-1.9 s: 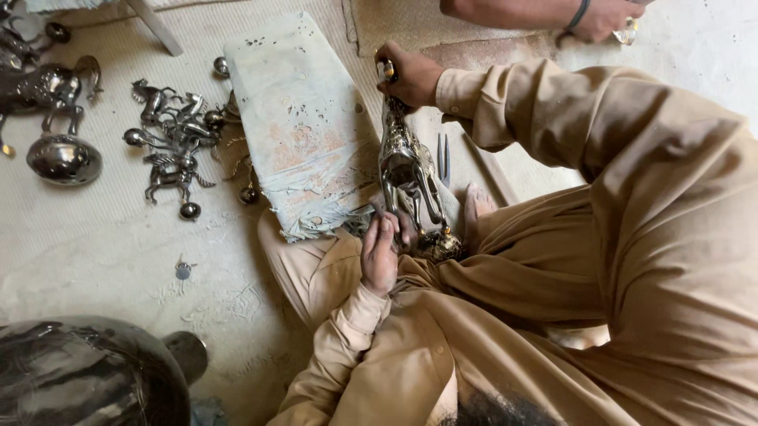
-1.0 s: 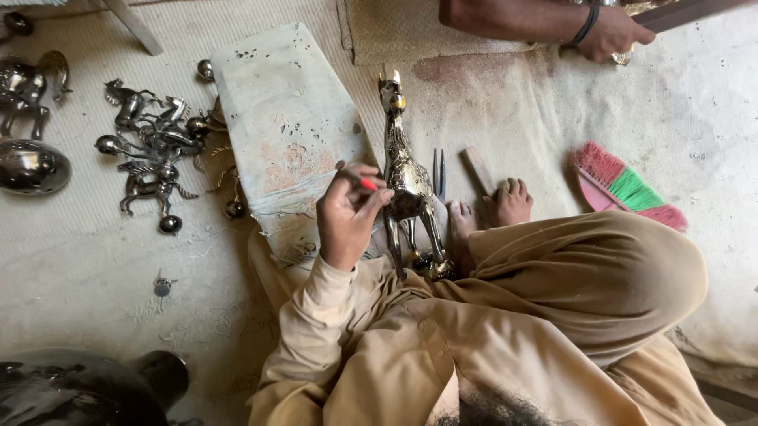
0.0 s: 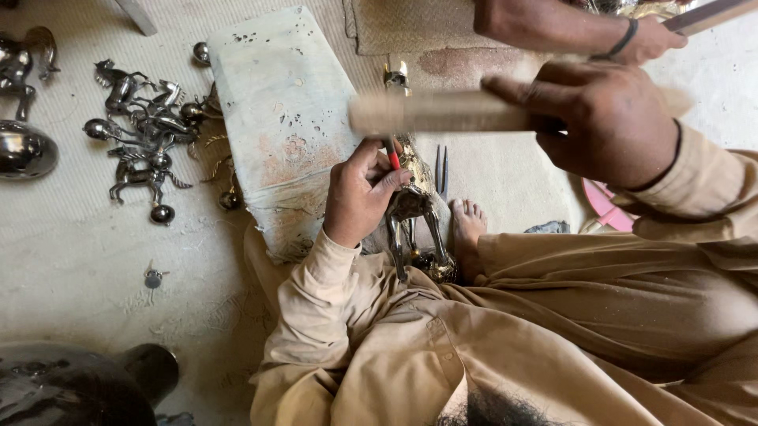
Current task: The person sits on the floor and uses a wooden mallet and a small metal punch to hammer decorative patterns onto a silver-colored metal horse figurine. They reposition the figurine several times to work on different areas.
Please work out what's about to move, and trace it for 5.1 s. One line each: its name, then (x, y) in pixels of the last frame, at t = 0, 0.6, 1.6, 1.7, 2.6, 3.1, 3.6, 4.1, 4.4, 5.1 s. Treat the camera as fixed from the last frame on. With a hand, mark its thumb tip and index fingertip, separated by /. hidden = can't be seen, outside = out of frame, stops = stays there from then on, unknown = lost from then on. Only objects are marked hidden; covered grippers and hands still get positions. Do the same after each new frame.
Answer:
wooden mallet stick: (515, 111) (526, 107) (498, 95) (495, 94) (527, 101) (494, 94) (529, 103) (513, 106) (489, 110) (480, 114)
small metal punch with red band: (393, 157) (393, 167) (382, 154) (383, 154) (389, 163) (391, 164) (395, 168) (394, 171) (395, 172) (401, 180)
left hand: (409, 173)/(396, 150) (409, 179)/(396, 163) (404, 168)/(382, 145) (404, 167)/(384, 144) (410, 172)/(391, 156) (411, 174)/(396, 154) (409, 177)/(397, 156) (409, 180)/(398, 159) (410, 182)/(398, 161) (412, 189)/(400, 179)
right hand: (532, 121)/(488, 86) (547, 113)/(508, 80) (531, 99)/(496, 58) (533, 104)/(489, 61) (530, 90)/(486, 80) (533, 96)/(483, 73) (541, 97)/(486, 88) (525, 97)/(481, 87) (526, 105)/(481, 86) (519, 113)/(486, 88)

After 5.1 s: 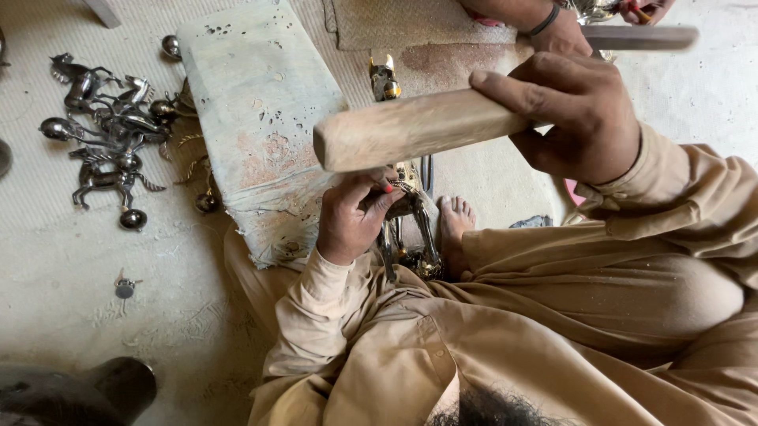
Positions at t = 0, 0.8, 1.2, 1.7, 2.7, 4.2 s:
wooden mallet stick: (468, 120) (490, 111) (488, 120) (483, 113) (501, 115) (485, 117)
small metal punch with red band: (387, 186) (397, 166) (395, 170) (390, 167) (389, 174) (404, 166)
left hand: (399, 195)/(386, 185) (403, 189)/(407, 149) (403, 189)/(402, 145) (399, 187)/(395, 158) (408, 188)/(403, 156) (407, 187)/(417, 149)
right hand: (506, 118)/(473, 93) (507, 110)/(507, 96) (508, 111)/(505, 104) (507, 112)/(510, 102) (520, 97)/(521, 105) (508, 112)/(509, 104)

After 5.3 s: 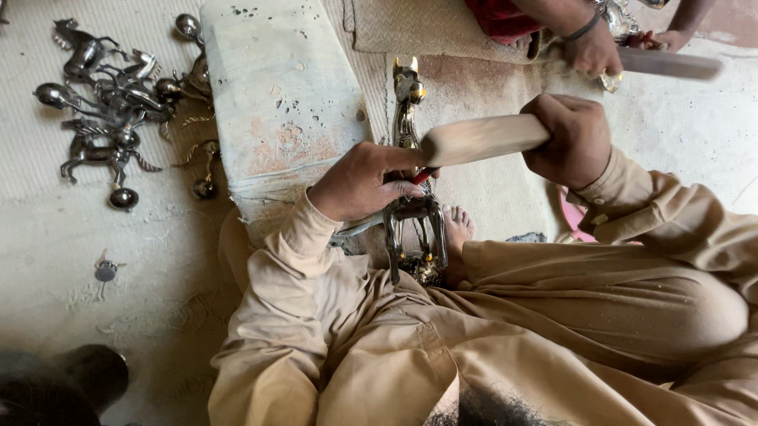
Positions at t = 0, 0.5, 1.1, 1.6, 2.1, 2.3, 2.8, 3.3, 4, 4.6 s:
wooden mallet stick: (512, 134) (522, 132) (517, 136) (516, 124) (509, 112) (508, 121) (517, 120) (523, 125) stops
small metal punch with red band: (423, 175) (418, 180) (412, 181) (405, 181) (402, 166) (414, 166) (422, 166) (418, 169) stops
left hand: (422, 195)/(437, 164) (415, 196)/(429, 171) (413, 199)/(416, 177) (411, 199)/(415, 176) (413, 184)/(410, 150) (420, 184)/(421, 142) (422, 188)/(424, 155) (425, 186)/(426, 157) (421, 186)/(428, 148) (422, 189)/(423, 166)
right hand: (513, 133)/(520, 115) (507, 135)/(522, 118) (521, 137)/(529, 126) (524, 132)/(534, 118) (531, 111)/(534, 97) (530, 120)/(532, 104) (532, 125)/(539, 113) (545, 110)/(543, 112) (550, 112)/(550, 109) (550, 118)/(555, 113)

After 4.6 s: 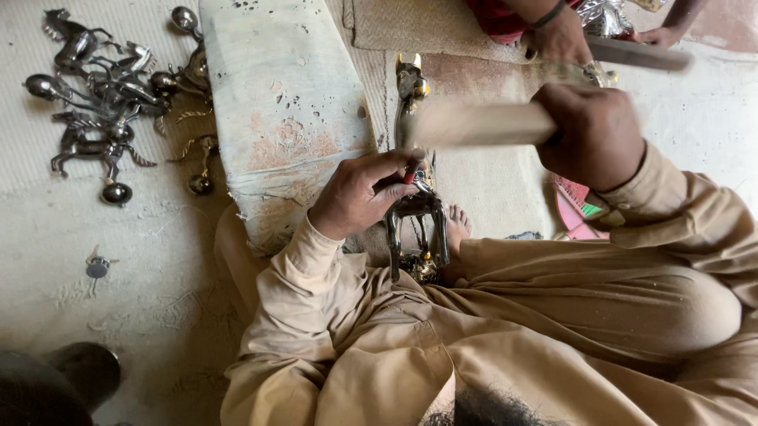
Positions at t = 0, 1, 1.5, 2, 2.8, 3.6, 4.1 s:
wooden mallet stick: (515, 123) (518, 129) (514, 133) (528, 128) (538, 125) (550, 145) (558, 148)
small metal punch with red band: (411, 173) (405, 181) (404, 182) (403, 182) (432, 162) (440, 175) (439, 175)
left hand: (416, 191)/(416, 168) (412, 198)/(414, 169) (413, 199)/(414, 172) (413, 198)/(417, 166) (429, 185)/(445, 145) (435, 185)/(458, 166) (433, 186)/(452, 168)
right hand: (539, 119)/(543, 114) (535, 129)/(543, 119) (544, 120)/(544, 117) (535, 104)/(539, 112) (523, 127)/(540, 109) (523, 120)/(548, 114) (530, 121)/(554, 115)

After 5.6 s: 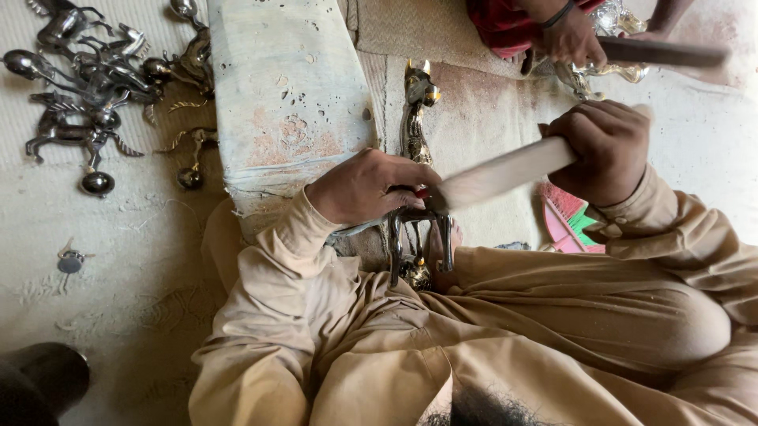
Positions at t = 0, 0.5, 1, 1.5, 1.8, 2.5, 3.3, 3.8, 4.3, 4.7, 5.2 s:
wooden mallet stick: (539, 159) (554, 160) (553, 154) (532, 149) (528, 113) (449, 129) (521, 101) (564, 112) (562, 110) (568, 115) (534, 111)
small metal punch with red band: (424, 193) (427, 192) (422, 194) (409, 190) (352, 157) (384, 167) (379, 164) (384, 163) (390, 163) (400, 160) (385, 166)
left hand: (428, 207)/(443, 188) (424, 207)/(437, 188) (419, 207)/(435, 188) (413, 205)/(413, 192) (376, 164)/(356, 152) (403, 179)/(388, 169) (404, 167)/(383, 162) (407, 168)/(385, 161) (414, 170)/(394, 163) (420, 173)/(403, 159) (408, 173)/(385, 151)
right hand: (535, 138)/(553, 137) (530, 147)/(552, 137) (530, 154)/(550, 135) (551, 139)/(557, 136) (517, 159)/(538, 119) (496, 161)/(488, 104) (511, 77)/(454, 56) (507, 112)/(461, 77) (533, 108)/(474, 77) (557, 106)/(491, 79) (534, 106)/(492, 73)

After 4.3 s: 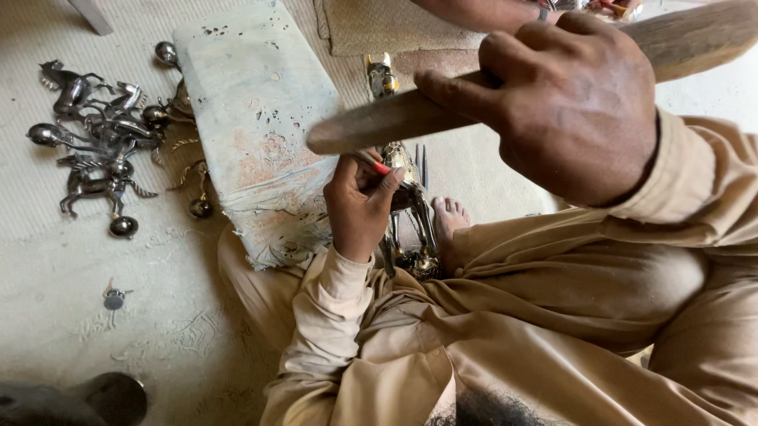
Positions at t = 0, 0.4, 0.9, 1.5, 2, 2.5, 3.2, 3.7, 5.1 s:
wooden mallet stick: (527, 85) (536, 87) (499, 92) (510, 95) (515, 100) (522, 97) (495, 92) (494, 94) (539, 113)
small metal punch with red band: (377, 166) (387, 160) (372, 170) (379, 167) (380, 168) (380, 169) (381, 168) (383, 169) (362, 175)
left hand: (401, 168)/(381, 165) (410, 169)/(390, 158) (396, 172)/(370, 154) (401, 174)/(385, 167) (401, 175)/(383, 170) (403, 174)/(385, 168) (404, 175)/(386, 169) (406, 174)/(387, 166) (384, 172)/(360, 163)
right hand: (498, 88)/(430, 71) (523, 80)/(450, 67) (499, 85)/(447, 64) (507, 88)/(459, 79) (499, 89)/(452, 78) (517, 94)/(458, 75) (497, 77)/(453, 58) (503, 88)/(465, 66) (464, 140)/(412, 102)

